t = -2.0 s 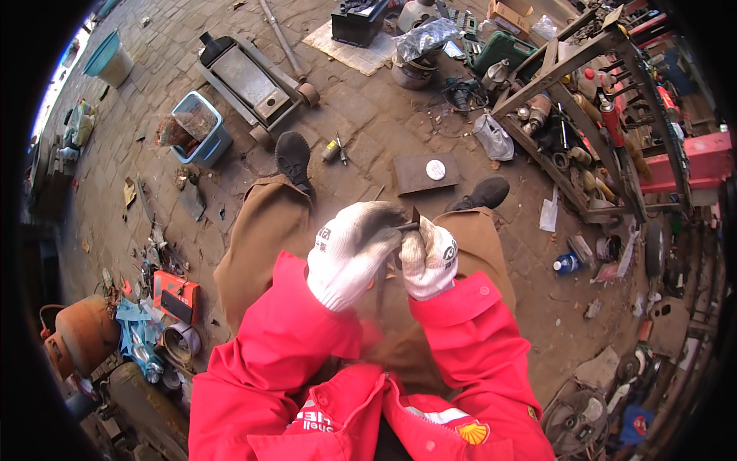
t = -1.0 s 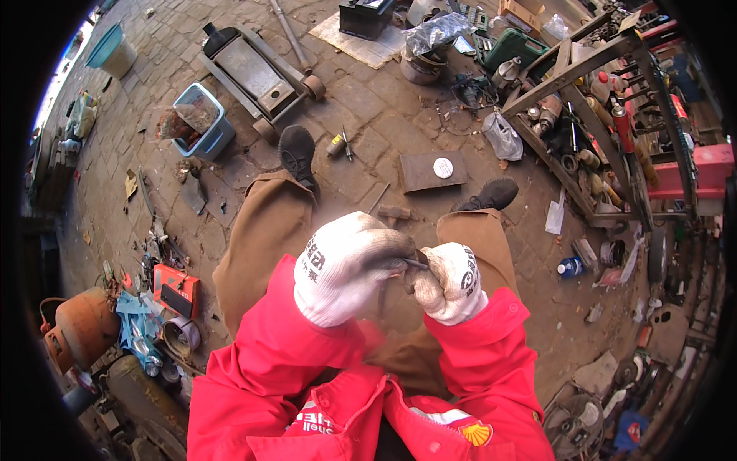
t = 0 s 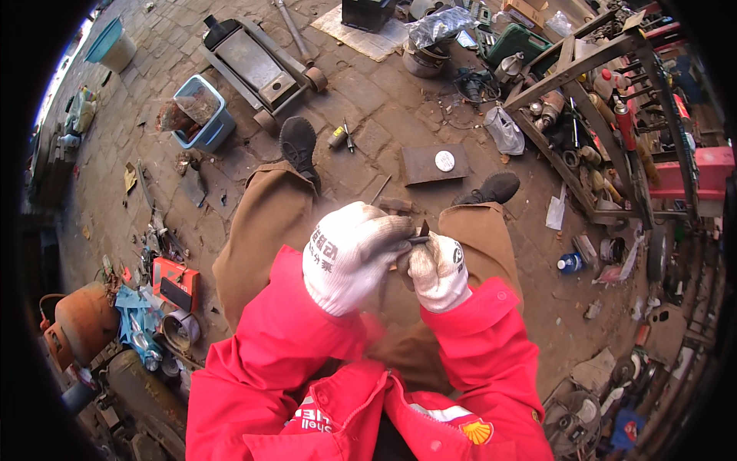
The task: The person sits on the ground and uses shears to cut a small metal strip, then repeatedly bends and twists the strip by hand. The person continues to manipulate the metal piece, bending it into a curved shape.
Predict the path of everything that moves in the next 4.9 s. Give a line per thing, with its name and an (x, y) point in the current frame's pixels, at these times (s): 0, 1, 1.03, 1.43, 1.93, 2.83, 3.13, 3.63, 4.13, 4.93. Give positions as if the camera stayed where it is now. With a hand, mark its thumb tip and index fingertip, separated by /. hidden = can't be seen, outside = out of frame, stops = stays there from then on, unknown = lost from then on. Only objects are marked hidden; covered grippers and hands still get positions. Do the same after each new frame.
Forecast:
thin dark metal blade: (424, 230) (464, 221) (478, 214) (452, 207) (448, 210) (447, 219) (451, 220) (450, 212) (434, 206) (423, 207)
short black cable with connector: (416, 241) (416, 230) (416, 230) (420, 238) (402, 303) (421, 316) (421, 311) (396, 229) (404, 227) (396, 239)
left hand: (398, 250)/(410, 226) (407, 244)/(413, 224) (406, 242)/(413, 224) (402, 241)/(408, 227) (410, 231)/(412, 236) (399, 244)/(412, 261) (403, 252)/(413, 254) (398, 233)/(387, 201) (391, 234)/(390, 208) (364, 206)/(367, 186)
right hand: (402, 257)/(391, 242) (443, 248)/(439, 232) (459, 240)/(444, 231) (442, 239)/(429, 229) (432, 234)/(427, 220) (443, 249)/(423, 237) (445, 254)/(429, 239) (439, 230)/(424, 224) (430, 225)/(407, 215) (412, 226)/(394, 215)

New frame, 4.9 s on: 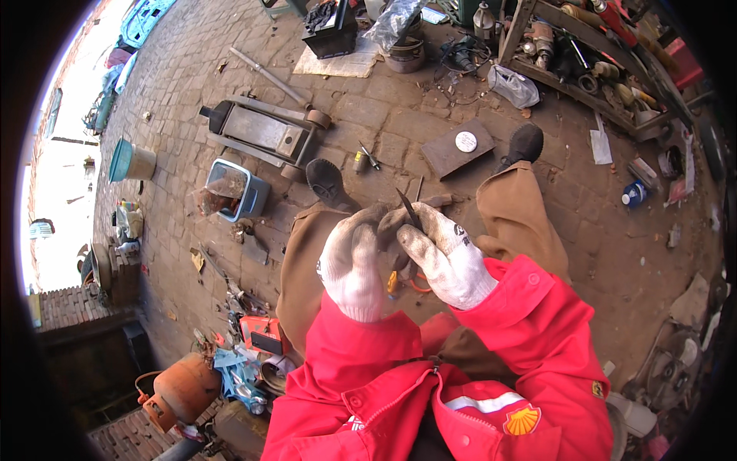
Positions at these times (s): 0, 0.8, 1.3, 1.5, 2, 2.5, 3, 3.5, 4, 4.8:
thin dark metal blade: (410, 211) (407, 233) (413, 230) (442, 177) (417, 205) (389, 237) (371, 239) (377, 232) (382, 225) (381, 247)
short black cable with connector: (397, 248) (438, 297) (442, 315) (398, 244) (406, 242) (413, 254) (403, 250) (408, 252) (404, 238) (413, 253)
left hand: (358, 230)/(362, 210) (358, 255)/(383, 242) (407, 266)/(418, 254) (398, 252)/(404, 238) (392, 244)/(396, 231) (391, 243)/(402, 232) (388, 241)/(394, 235) (390, 240)/(395, 229) (388, 235)/(394, 228) (415, 268)/(419, 255)
right hand: (403, 233)/(387, 228) (413, 249)/(398, 259) (423, 243)/(406, 236) (444, 193)/(440, 188) (401, 241)/(404, 240) (407, 243)/(406, 244) (412, 246)/(400, 236) (409, 242)/(404, 233) (405, 238)/(402, 235) (414, 250)/(413, 250)

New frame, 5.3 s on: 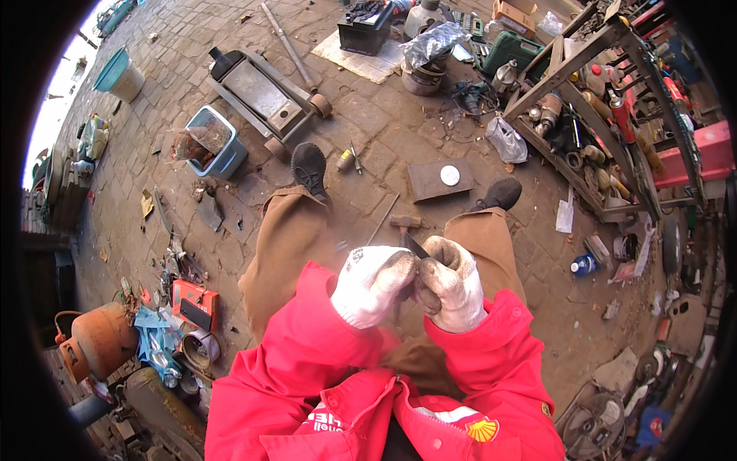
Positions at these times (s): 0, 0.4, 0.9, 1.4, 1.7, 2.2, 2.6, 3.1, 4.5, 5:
thin dark metal blade: (416, 248) (422, 251) (415, 248) (450, 205) (439, 176) (415, 191) stops
short black cable with connector: (416, 272) (416, 277) (413, 273) (406, 264) (422, 245) (418, 271) (409, 246) (418, 258) (424, 269) (423, 270)
left hand: (409, 263)/(410, 273) (399, 264)/(407, 286) (395, 260)/(407, 268) (392, 242)/(397, 272) (386, 250)/(384, 277) (388, 260)/(383, 289) (384, 239)/(408, 252) (417, 274)/(413, 279) (408, 293)/(412, 287) (416, 279)/(420, 279)
right hand: (422, 269)/(418, 268) (425, 271)/(421, 262) (430, 269)/(420, 263) (451, 227)/(435, 230) (438, 193)/(440, 189) (419, 230)/(405, 215) (415, 265)/(409, 245) (424, 250)/(416, 232) (438, 252)/(421, 261) (432, 260)/(429, 262)

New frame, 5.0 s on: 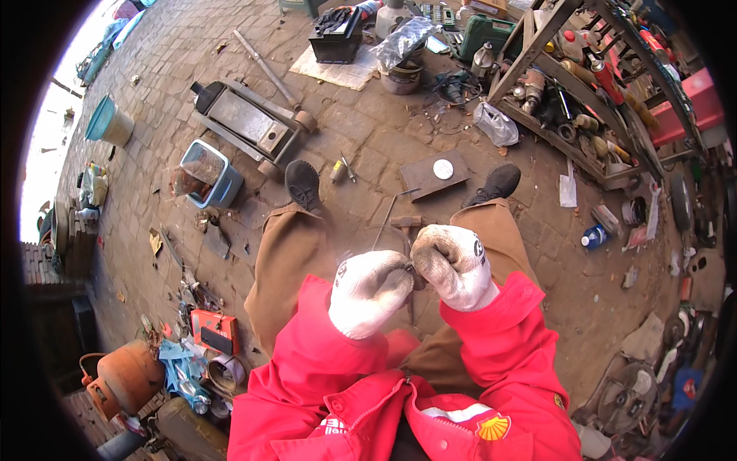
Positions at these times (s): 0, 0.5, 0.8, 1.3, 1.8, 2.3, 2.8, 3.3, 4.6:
thin dark metal blade: (409, 191) (409, 191) (409, 191) (409, 191) (409, 191) (409, 191) (422, 172) (416, 181) hidden
short black cable with connector: (411, 270) (406, 278) (404, 285) (405, 272) (417, 260) (403, 225) (409, 207) (413, 198) (416, 202)
left hand: (407, 280)/(411, 279) (398, 287)/(405, 295) (391, 290)/(399, 295) (384, 270)/(394, 273) (410, 253)/(416, 250) (400, 228)/(408, 232) (407, 211)/(412, 210) (412, 202)/(411, 201) (415, 207)/(415, 209)
right hand: (414, 260)/(417, 261) (412, 252)/(398, 263) (409, 265)/(396, 263) (412, 252)/(401, 244) (417, 233)/(414, 239) (426, 205)/(432, 207) (426, 188)/(431, 182) (425, 201)/(427, 194) (423, 206)/(420, 199)

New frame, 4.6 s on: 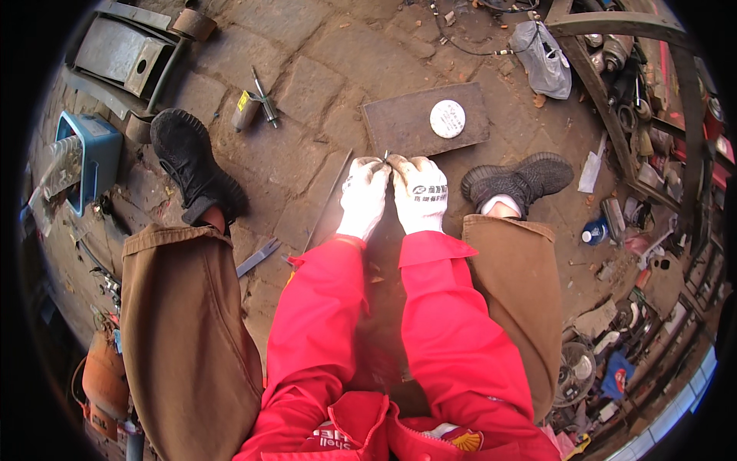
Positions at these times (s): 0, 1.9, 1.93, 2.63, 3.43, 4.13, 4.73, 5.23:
short black cable with connector: (386, 159) (382, 163) (381, 166) (389, 186) (396, 156) (396, 157) (394, 146) (396, 143)
left hand: (383, 170)/(383, 167) (372, 168)/(378, 164) (372, 171)/(379, 166) (378, 190)/(384, 182) (389, 176)/(376, 169) (392, 179)/(364, 163) (394, 165)/(367, 152) (397, 160)/(372, 156)
right hand: (398, 172)/(394, 159) (407, 177)/(411, 167) (408, 177)/(412, 168) (403, 180)/(395, 175) (404, 162)/(412, 145) (411, 169)/(422, 154) (403, 158)/(413, 143) (398, 156)/(404, 142)

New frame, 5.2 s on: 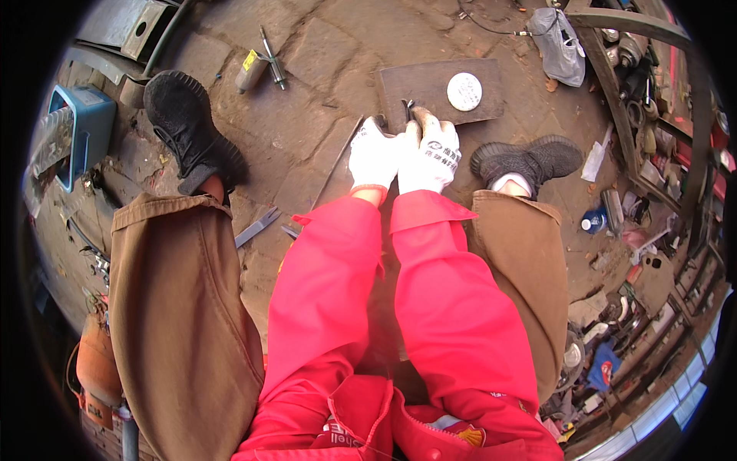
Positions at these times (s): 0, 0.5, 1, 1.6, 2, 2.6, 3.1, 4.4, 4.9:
left hand: (409, 130)/(380, 125) (409, 127)/(380, 123) (416, 127)/(384, 122) (416, 127)/(384, 122) (416, 126)/(386, 122) (414, 135)/(386, 122) (413, 130)/(383, 120) (412, 133)/(386, 124) (406, 132)/(400, 130)

